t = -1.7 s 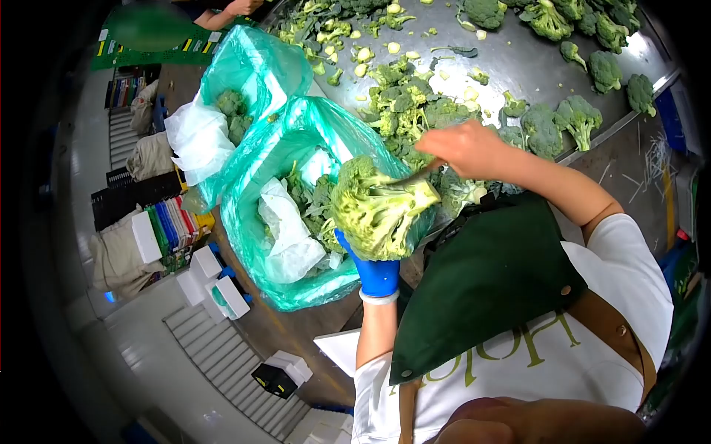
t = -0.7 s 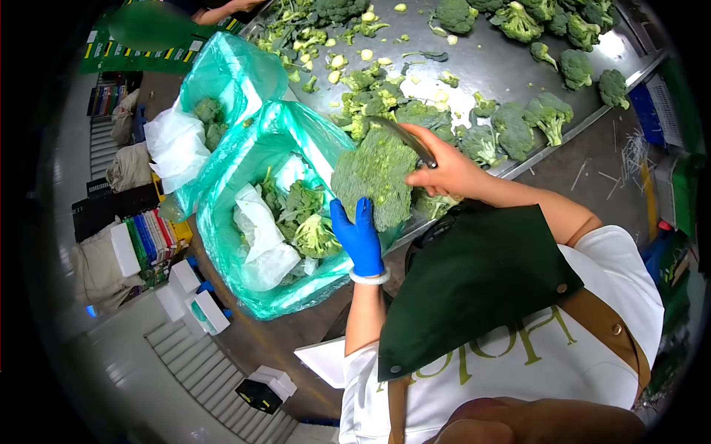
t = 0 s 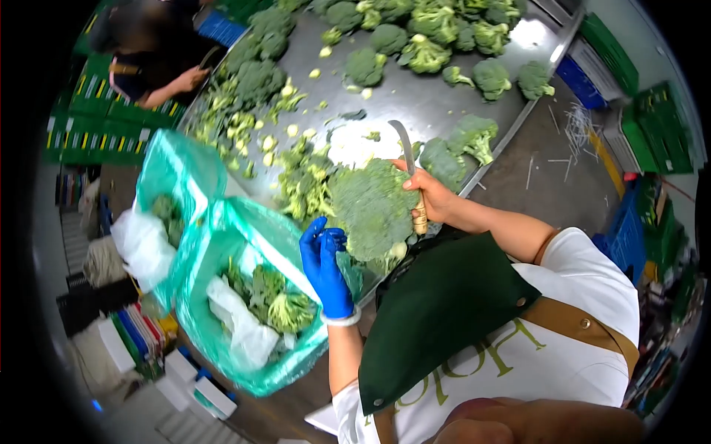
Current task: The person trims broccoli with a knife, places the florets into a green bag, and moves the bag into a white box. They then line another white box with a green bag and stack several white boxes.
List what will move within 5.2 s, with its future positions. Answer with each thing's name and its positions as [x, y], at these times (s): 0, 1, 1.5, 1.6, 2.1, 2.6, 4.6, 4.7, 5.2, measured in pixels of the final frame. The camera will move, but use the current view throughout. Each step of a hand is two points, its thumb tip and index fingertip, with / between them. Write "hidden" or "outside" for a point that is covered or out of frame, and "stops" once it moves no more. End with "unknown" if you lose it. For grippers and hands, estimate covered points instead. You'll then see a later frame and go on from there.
curved knife with wooden handle: [411, 172] outside [402, 102] [387, 128] [354, 212] [293, 247] [275, 279] [292, 241] [294, 266]
large broccoli head: [373, 206] outside hidden hidden hidden hidden hidden hidden hidden
round broccoli head: [264, 287] [264, 287] [264, 287] [257, 285] [229, 288] [271, 282] [287, 297] [303, 315] [291, 301]
left hand: [328, 237]/[326, 221] [365, 194]/[364, 188] [251, 282]/[245, 279] [261, 281]/[238, 278] [228, 290]/[209, 288] [295, 310]/[222, 310] [285, 309]/[282, 284] [317, 311]/[292, 298] [321, 302]/[288, 290]
right hand: [406, 186]/[388, 166] outside [396, 116]/[384, 113] [385, 149]/[374, 146] [355, 232]/[343, 229] [288, 269]/[281, 258] [291, 254]/[269, 253] [315, 228]/[292, 226] [308, 242]/[291, 235]

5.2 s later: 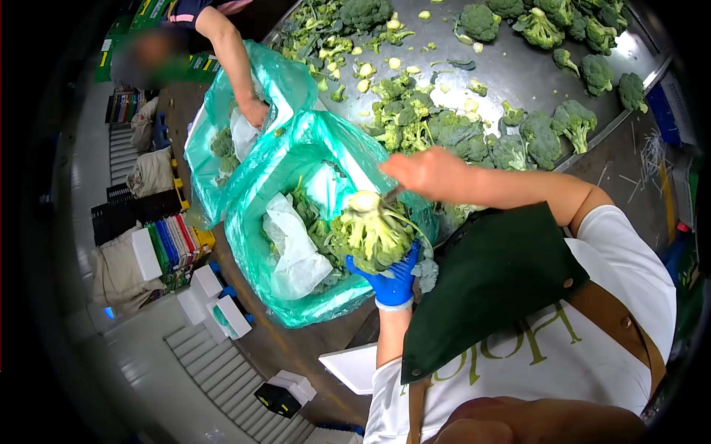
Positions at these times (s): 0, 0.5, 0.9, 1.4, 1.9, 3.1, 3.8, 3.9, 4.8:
curved knife with wooden handle: [392, 193] [395, 182] [429, 145] [589, 86] [546, 78] [351, 182] [371, 168] [393, 162] [398, 194]
round broccoli head: [373, 232] [358, 231] [412, 180] [573, 48] hidden hidden hidden hidden hidden
leafy broccoli head: [354, 241] [354, 241] [354, 241] [354, 241] [354, 241] [323, 229] [349, 218] [354, 209] [392, 212]
left hand: [409, 239]/[376, 218] [333, 252]/[341, 222] [396, 201]/[374, 170] [371, 185]/[372, 167] [339, 239]/[326, 223] [368, 238]/[346, 213] [333, 229]/[315, 201] [333, 229]/[307, 198] [358, 237]/[367, 201]
right hand: [414, 171]/[398, 160] [399, 214]/[409, 216] [432, 171]/[427, 162] [586, 58]/[582, 69] [527, 62]/[523, 54] [356, 223]/[338, 189] [374, 219]/[361, 168] [388, 199]/[372, 157] [424, 170]/[401, 159]

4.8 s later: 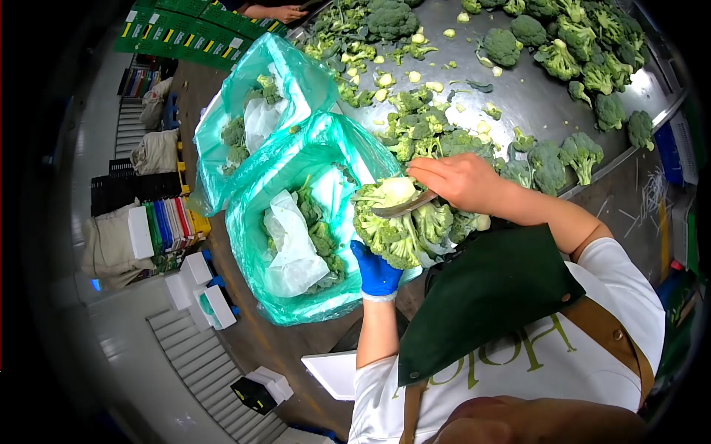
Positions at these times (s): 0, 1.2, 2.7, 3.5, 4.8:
curved knife with wooden handle: [409, 205] [443, 207] [441, 202] hidden hidden
leafy broccoli head: [400, 222] [380, 225] [378, 211] [376, 221] [395, 242]
left hand: [364, 242]/[375, 209] [401, 249]/[335, 217] [399, 227]/[340, 212] [394, 234]/[345, 235] [391, 274]/[366, 258]
right hand: [436, 185]/[416, 172] [468, 182]/[451, 166] [459, 190]/[441, 172] [427, 202]/[423, 191] [491, 173]/[484, 166]

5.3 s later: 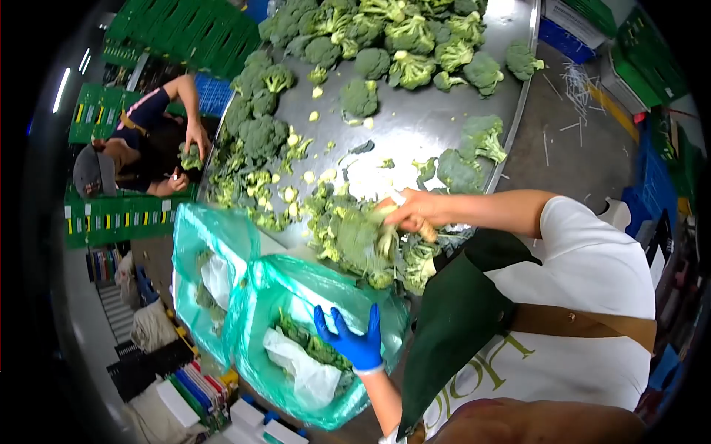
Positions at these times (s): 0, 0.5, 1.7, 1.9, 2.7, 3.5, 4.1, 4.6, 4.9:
curved knife with wooden handle: [409, 213] hidden [368, 244] [378, 265] [342, 341] [364, 310] [363, 311] [362, 312] [366, 298]
leafy broccoli head: [364, 239] [443, 26] hidden hidden hidden hidden hidden hidden hidden
white paper sheet: [302, 369] [302, 369] [301, 324] [292, 314] stops
long-stemmed broccoli head: hidden hidden [275, 364] [274, 357] [308, 380] [320, 369] [322, 360] [328, 361] [336, 352]
left hand: [370, 310]/[334, 308] [327, 335]/[298, 331] [321, 344]/[303, 330] [288, 345]/[268, 349] [309, 397]/[302, 380] [342, 376]/[292, 353] [353, 364]/[292, 360] [370, 362]/[325, 363] [379, 358]/[338, 350]
right hand: [388, 220]/[378, 216] [450, 22]/[457, 25] [376, 245]/[357, 245] [386, 267]/[368, 265] [348, 325]/[329, 330] [372, 278]/[352, 284] [389, 262]/[369, 264] [379, 279]/[357, 286] [391, 265]/[371, 265]

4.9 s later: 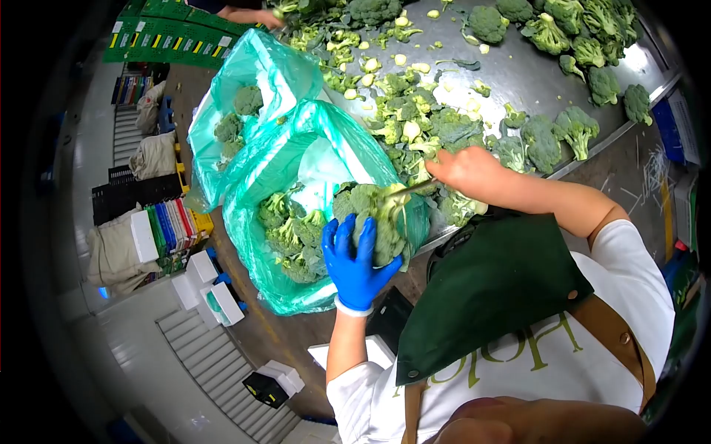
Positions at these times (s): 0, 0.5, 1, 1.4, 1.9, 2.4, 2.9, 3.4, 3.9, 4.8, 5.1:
curved knife with wooden handle: [416, 188] [425, 153] [417, 207] [424, 178] hidden hidden hidden hidden [491, 97] [490, 82] [457, 185]
long-stemmed broccoli head: [370, 220] [389, 207] [390, 217] [370, 216] [349, 223] [383, 232] [396, 242] [403, 244] [475, 130] hidden hidden
left hand: [397, 256]/[367, 221] [413, 249]/[403, 242] [407, 229]/[332, 215] [394, 228]/[322, 222] [367, 235]/[315, 232] [374, 258]/[382, 242] [376, 278]/[383, 243] [388, 267]/[390, 241] [430, 191]/[414, 158] [308, 225]/[298, 215] [325, 234]/[299, 211]
right hand: [459, 170]/[440, 157] [416, 181]/[407, 180] [425, 213]/[417, 186] [448, 176]/[438, 166] [470, 160]/[458, 150] [457, 148]/[437, 138] [456, 151]/[439, 139] [448, 161]/[433, 150] [486, 126]/[481, 114] [496, 103]/[484, 97] [466, 204]/[456, 194]

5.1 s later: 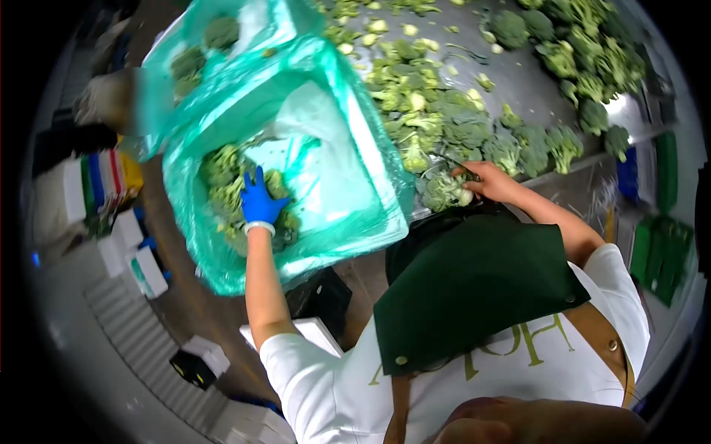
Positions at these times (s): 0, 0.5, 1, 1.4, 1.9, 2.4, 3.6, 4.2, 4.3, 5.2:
curved knife with wooden handle: [460, 169] [490, 171] [433, 159] [442, 108] [470, 186] [491, 123] hidden hidden hidden [383, 120]
broad broccoli head: [262, 191] [242, 176] [388, 188] [417, 144] [451, 150] [460, 150] [554, 105] stops
pale-stalked broccoli head: hidden hidden [236, 198] [236, 198] [236, 198] [236, 198] [236, 198] [234, 194] [236, 192] [322, 158]
left hand: [286, 200]/[258, 168] [245, 193]/[230, 178] [395, 224]/[353, 165] [451, 199]/[388, 128] [482, 191]/[425, 113] [460, 188]/[445, 137] [214, 212]/[206, 202] [233, 200]/[222, 185] [234, 199]/[223, 185] [317, 181]/[304, 168]
right hand: [466, 190]/[456, 178] [481, 181]/[485, 159] [409, 191]/[398, 131] [438, 125]/[429, 132] [450, 131]/[429, 139] [490, 136]/[469, 128] [561, 122]/[574, 105] [537, 128]/[537, 109] [528, 133]/[529, 114] [374, 171]/[367, 114]

